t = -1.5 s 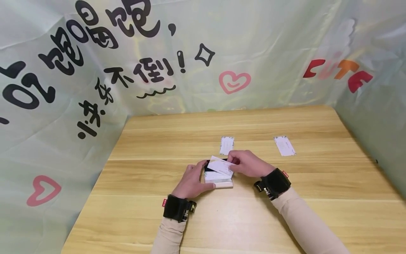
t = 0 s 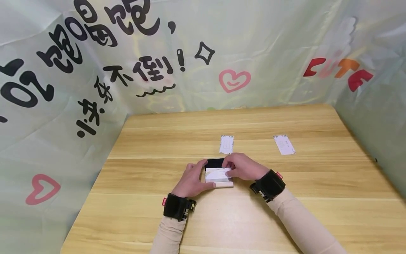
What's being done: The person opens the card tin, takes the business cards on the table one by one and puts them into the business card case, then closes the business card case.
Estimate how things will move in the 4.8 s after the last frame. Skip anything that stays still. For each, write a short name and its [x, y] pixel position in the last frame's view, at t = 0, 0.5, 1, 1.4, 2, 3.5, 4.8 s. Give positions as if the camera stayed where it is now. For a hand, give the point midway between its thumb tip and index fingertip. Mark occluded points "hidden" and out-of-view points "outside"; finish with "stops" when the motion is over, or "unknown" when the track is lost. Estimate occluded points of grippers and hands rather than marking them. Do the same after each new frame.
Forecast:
white business card with patterned corners: [226, 145] [226, 145] [228, 144] [239, 147] [242, 148] [219, 172] [219, 176]
right hand: [228, 173] [233, 153] [232, 148] [243, 151] [245, 147] [223, 170] [227, 183]

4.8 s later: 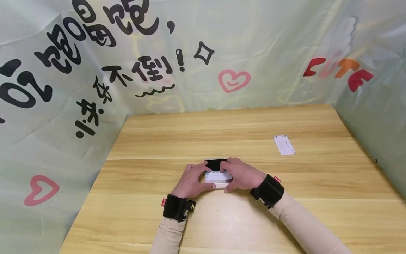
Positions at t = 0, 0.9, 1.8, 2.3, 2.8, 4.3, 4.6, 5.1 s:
white business card with patterned corners: [284, 145] [280, 144] [271, 151] [225, 162] [223, 175] [221, 173] [223, 162] [219, 160]
right hand: [227, 183] [281, 145] [272, 143] [228, 159] [225, 173] [224, 169] [226, 159] [224, 158]

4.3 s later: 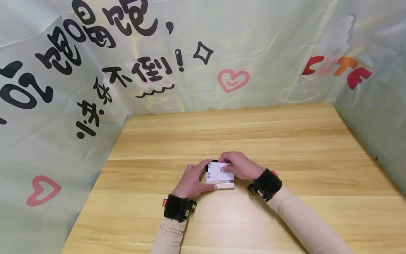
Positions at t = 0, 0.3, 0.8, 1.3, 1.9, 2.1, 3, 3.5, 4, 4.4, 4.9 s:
white business card with patterned corners: [221, 171] [223, 161] [219, 159] [218, 157] [223, 167] [223, 169] [219, 170] [219, 173] [221, 174] [220, 176] [220, 178]
left hand: [217, 174] [218, 180] [217, 182] [217, 182] [216, 181] [216, 180] [215, 178] [216, 179] [216, 181] [218, 179] [217, 182]
right hand: [224, 168] [226, 159] [224, 157] [223, 157] [227, 166] [228, 170] [224, 168] [223, 172] [223, 174] [222, 184] [224, 187]

